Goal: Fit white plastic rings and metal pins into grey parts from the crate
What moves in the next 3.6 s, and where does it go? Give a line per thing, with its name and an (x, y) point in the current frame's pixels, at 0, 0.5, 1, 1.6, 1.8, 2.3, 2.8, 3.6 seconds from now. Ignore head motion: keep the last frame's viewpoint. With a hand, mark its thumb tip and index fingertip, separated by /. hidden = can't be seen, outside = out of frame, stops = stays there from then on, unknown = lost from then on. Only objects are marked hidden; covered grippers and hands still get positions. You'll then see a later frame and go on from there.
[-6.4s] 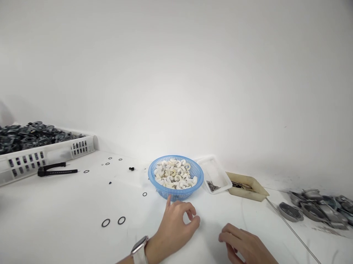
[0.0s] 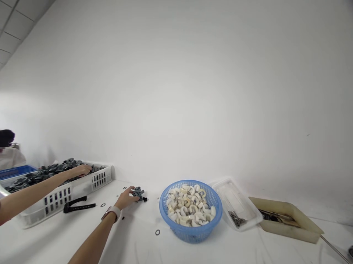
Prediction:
grey metal carburetor body: hidden (135, 190) (170, 205) outside outside outside stops

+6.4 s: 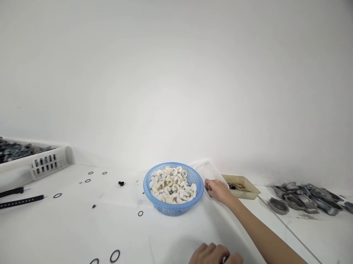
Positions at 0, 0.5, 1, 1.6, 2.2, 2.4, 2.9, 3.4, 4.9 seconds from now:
right hand: (205, 190)/(206, 185) (207, 186)/(208, 183) (207, 181)/(207, 179) (241, 245)/(234, 243) (245, 253)/(240, 251) (245, 255)/(240, 252) (246, 252)/(243, 252) (247, 254)/(243, 253) (253, 258)/(242, 254)

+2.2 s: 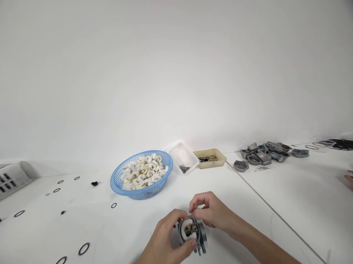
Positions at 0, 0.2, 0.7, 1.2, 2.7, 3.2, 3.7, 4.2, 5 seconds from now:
left hand: (190, 241)/(190, 225) (190, 241)/(191, 227) (190, 240)/(190, 226) (192, 239)/(190, 228) (190, 242)/(190, 226) (190, 250)/(193, 220) (190, 248)/(191, 224) (190, 242)/(191, 227) (190, 241)/(191, 226)
right hand: (195, 215)/(192, 214) (195, 216)/(192, 215) (195, 213)/(193, 215) (195, 215)/(193, 215) (198, 217)/(191, 216) (202, 225)/(189, 219) (204, 234)/(187, 222) (203, 236)/(187, 224) (204, 234)/(187, 226)

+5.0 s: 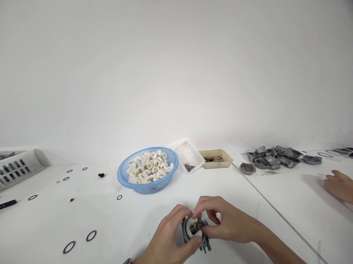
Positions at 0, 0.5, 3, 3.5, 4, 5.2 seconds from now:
grey metal carburetor body: (197, 232) (197, 232) (218, 208) (310, 208) (309, 217) hidden
white plastic ring float: (191, 229) (191, 228) (211, 203) hidden hidden hidden
right hand: (210, 233)/(193, 223) (210, 233)/(192, 221) (213, 225)/(204, 194) (305, 183)/(307, 179) unknown

